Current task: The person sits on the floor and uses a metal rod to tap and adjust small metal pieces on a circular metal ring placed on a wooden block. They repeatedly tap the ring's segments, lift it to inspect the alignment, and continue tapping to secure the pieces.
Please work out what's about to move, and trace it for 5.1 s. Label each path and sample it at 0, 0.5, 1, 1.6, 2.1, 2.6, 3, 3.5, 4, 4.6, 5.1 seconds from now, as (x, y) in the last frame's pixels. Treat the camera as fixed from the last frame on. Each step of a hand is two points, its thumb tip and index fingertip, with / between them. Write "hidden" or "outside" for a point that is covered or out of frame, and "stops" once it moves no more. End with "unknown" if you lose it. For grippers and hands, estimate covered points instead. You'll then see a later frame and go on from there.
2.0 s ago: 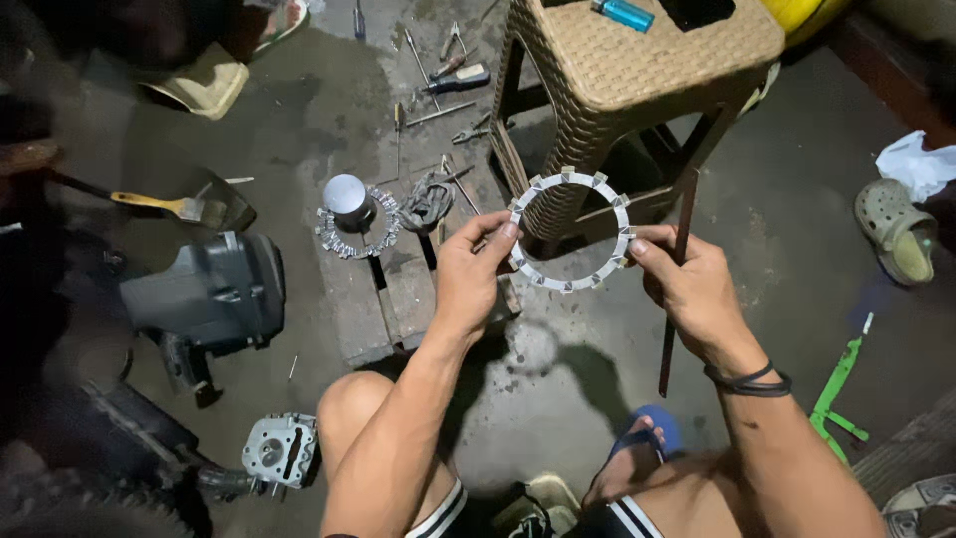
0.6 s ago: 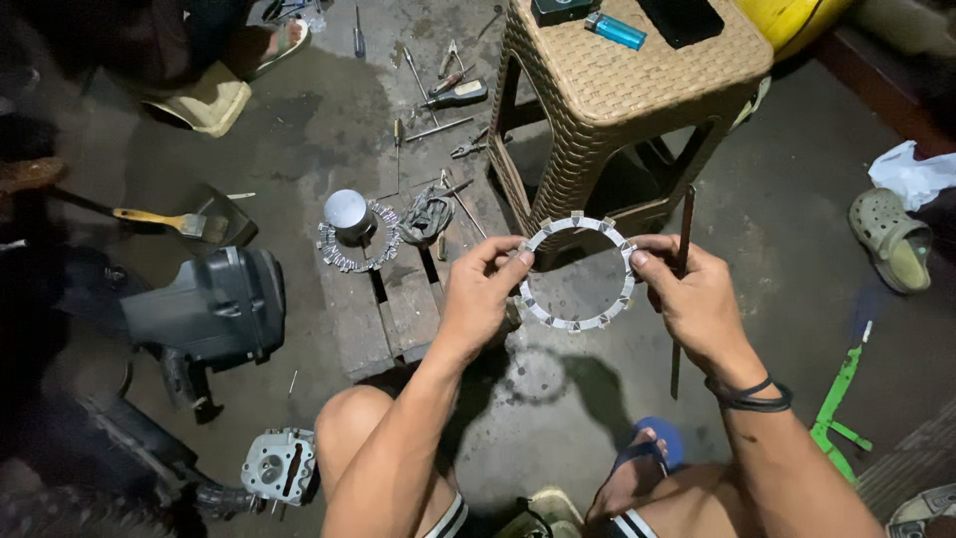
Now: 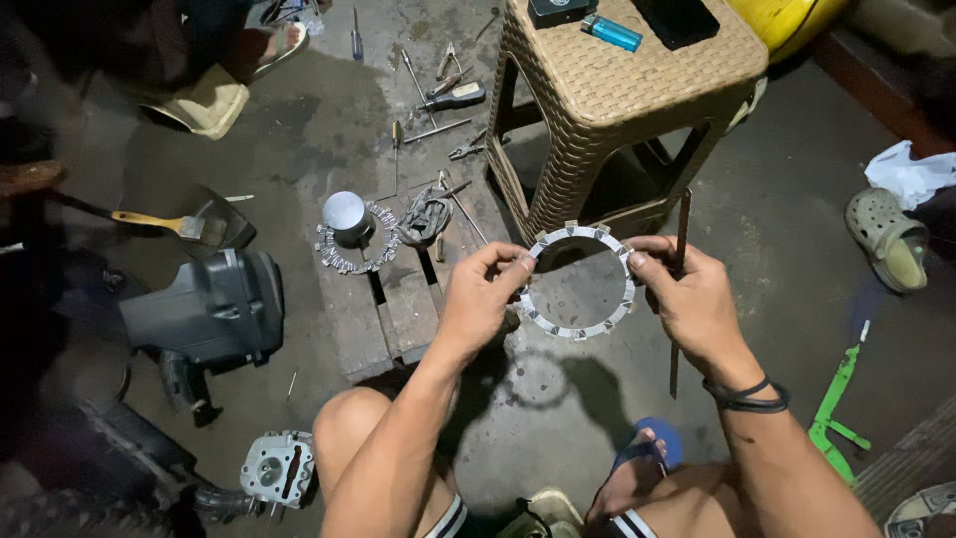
silver toothed clutch plate ring: (577, 281) (578, 291) (574, 253) (583, 238) (590, 275) (557, 272) (521, 289) (539, 268) (516, 320) (550, 232) (543, 234)
thin rusty hacksaw blade: (680, 293) (679, 291) (683, 292) (690, 289) (691, 288) (664, 300) (626, 307) (636, 305) (628, 330) (631, 308) (613, 318)
left hand: (528, 260)/(529, 254) (534, 265)/(537, 257) (517, 247)/(521, 240) (530, 260)/(528, 248) (517, 253)/(534, 238) (507, 261)/(500, 236) (473, 261)/(468, 238) (491, 257)/(484, 233) (519, 280)/(520, 265) (498, 261)/(467, 220) (492, 271)/(481, 242)
right hand: (634, 255)/(628, 247) (632, 257)/(629, 245) (641, 257)/(635, 246) (650, 254)/(644, 249) (658, 247)/(651, 243) (614, 262)/(612, 237) (577, 274)/(569, 254) (599, 264)/(593, 259) (559, 298)/(562, 304) (589, 267)/(587, 268) (570, 277)/(566, 274)

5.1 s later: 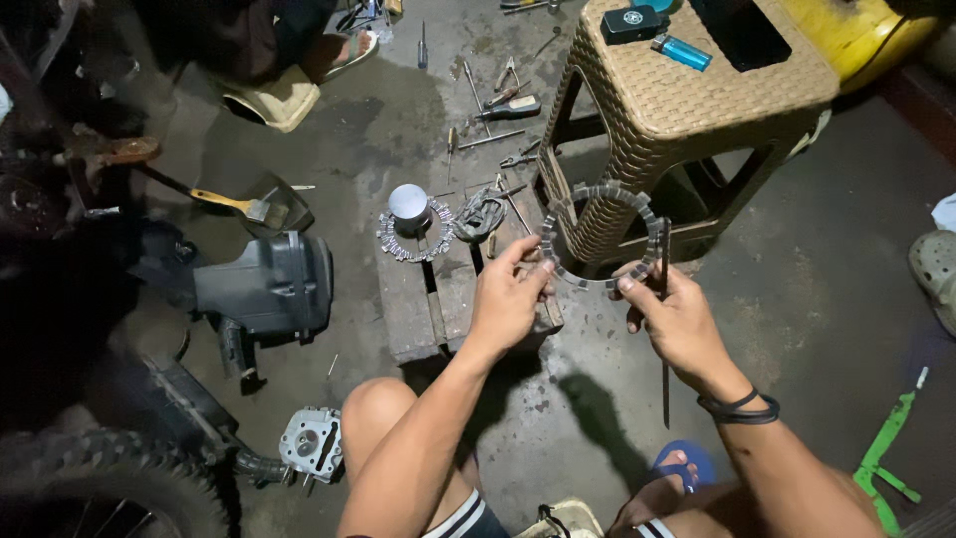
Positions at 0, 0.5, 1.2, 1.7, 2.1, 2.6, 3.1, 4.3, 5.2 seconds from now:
silver toothed clutch plate ring: (600, 236) (577, 252) (519, 302) (512, 293) (518, 293) (520, 282) stops
thin rusty hacksaw blade: (665, 323) (645, 343) (612, 365) (607, 353) (606, 394) (590, 417) (580, 409) (568, 399) (565, 404)
left hand: (547, 267)/(538, 239) (533, 267)/(530, 257) (491, 301)/(476, 304) (518, 336)/(520, 324) (516, 329)/(517, 327) (533, 335)/(525, 320) (525, 334)/(523, 318) stops
right hand: (625, 279)/(620, 277) (595, 299)/(595, 297) (561, 305)/(563, 290) (571, 302)/(566, 296) (566, 337)/(560, 302) (555, 347)/(548, 321) (550, 346)/(541, 319) (537, 334)/(533, 304) (540, 338)/(535, 312)

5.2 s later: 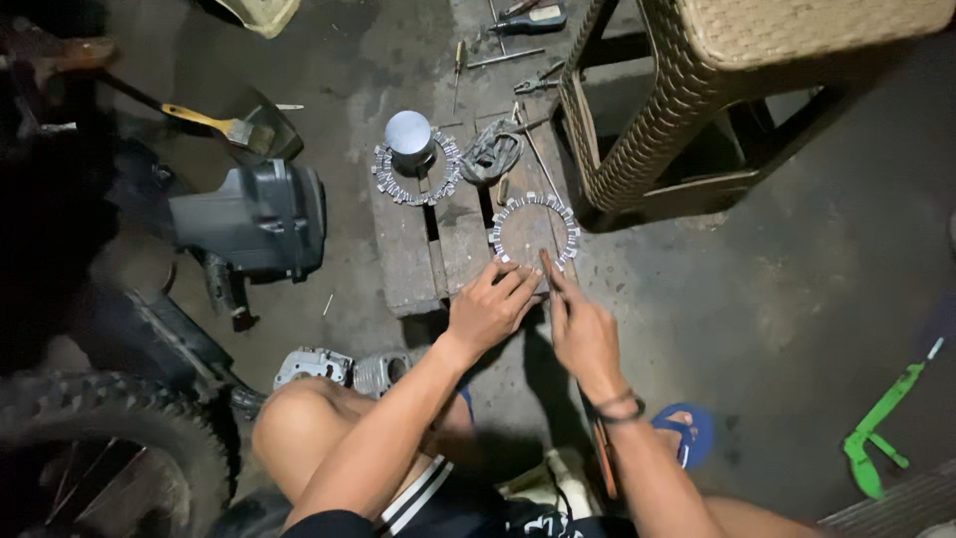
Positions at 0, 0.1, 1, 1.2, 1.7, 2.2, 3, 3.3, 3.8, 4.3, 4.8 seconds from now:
thin rusty hacksaw blade: (578, 374) (581, 381) (577, 368) (574, 358) (577, 379) (571, 354) (577, 373) (577, 375) (578, 367) (589, 381) (576, 368)
right hand: (556, 301)/(553, 271) (555, 305)/(552, 279) (555, 292)/(552, 264) (551, 285)/(549, 255) (558, 306)/(554, 274) (549, 279)/(546, 249) (561, 306)/(553, 276) (560, 306)/(556, 278) (558, 295)/(557, 265) (566, 309)/(563, 282) (555, 301)/(551, 268)

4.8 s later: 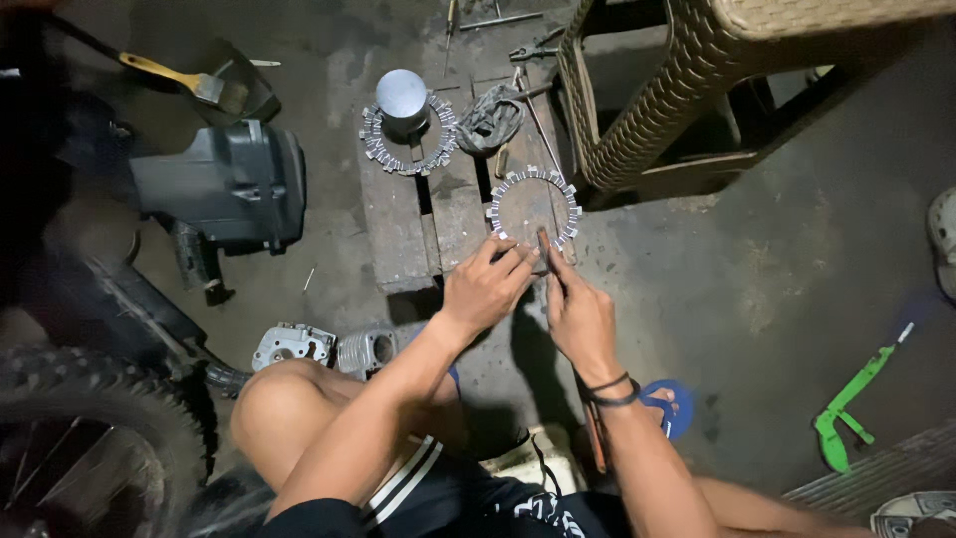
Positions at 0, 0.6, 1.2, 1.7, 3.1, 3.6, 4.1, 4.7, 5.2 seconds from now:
right hand: (552, 281)/(549, 247) (560, 290)/(555, 262) (551, 273)/(545, 237) (553, 278)/(550, 246) (557, 290)/(555, 259) (567, 298)/(565, 267) (552, 282)/(549, 248) (553, 286)/(553, 259) (554, 289)/(552, 261)

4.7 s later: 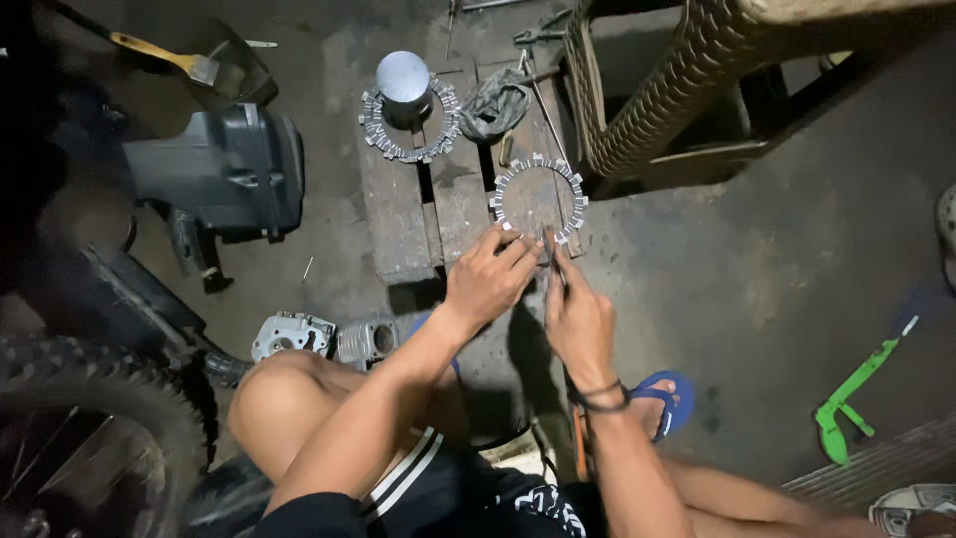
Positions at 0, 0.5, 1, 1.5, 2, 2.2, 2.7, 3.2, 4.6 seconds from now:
thin rusty hacksaw blade: (566, 351) (567, 355) (575, 357) (572, 349) (584, 361) (579, 356) (577, 344) (582, 345) (580, 359)

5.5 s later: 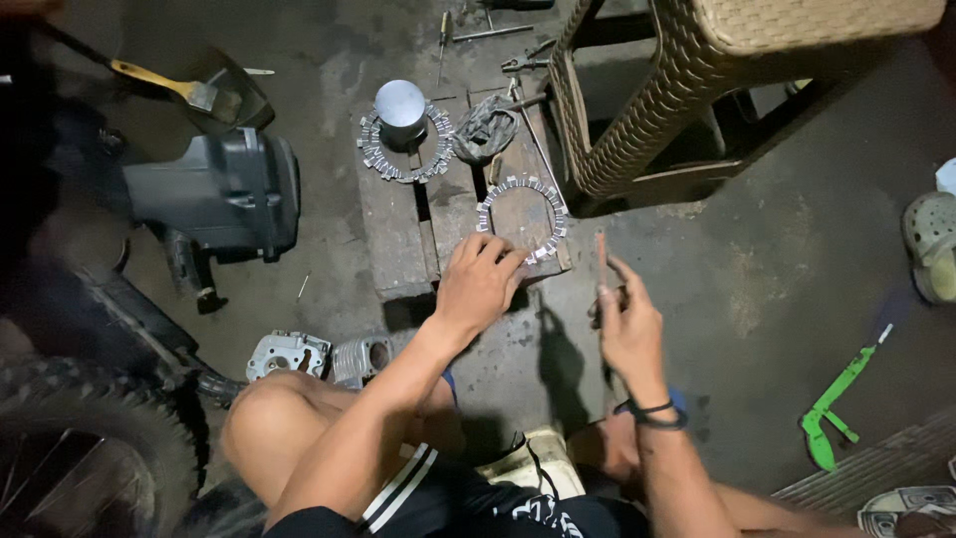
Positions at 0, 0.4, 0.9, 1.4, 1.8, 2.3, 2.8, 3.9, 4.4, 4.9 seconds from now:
silver toothed clutch plate ring: (521, 220) (517, 229) (500, 206) (458, 177) (466, 175) (474, 173) (480, 168) (510, 161) (532, 144) (522, 179)
thin rusty hacksaw blade: (609, 341) (658, 318) (654, 305) (625, 238) (644, 249) (648, 241) (647, 251) (637, 312) (636, 328) (592, 381)
left hand: (520, 269)/(522, 257) (521, 277)/(515, 269) (514, 235)/(517, 240) (481, 227)/(489, 213) (495, 223)/(495, 219) (502, 227)/(503, 219) (504, 224)/(510, 213) (539, 215)/(535, 208) (558, 210)/(563, 193) (540, 237)/(539, 229)
right hand: (609, 290)/(614, 261) (621, 270)/(621, 250) (615, 260)/(616, 236) (577, 238)/(559, 222) (585, 257)/(579, 250) (587, 258)/(582, 254) (595, 255)/(583, 254) (583, 289)/(574, 282) (583, 294)/(582, 284) (551, 337)/(544, 323)

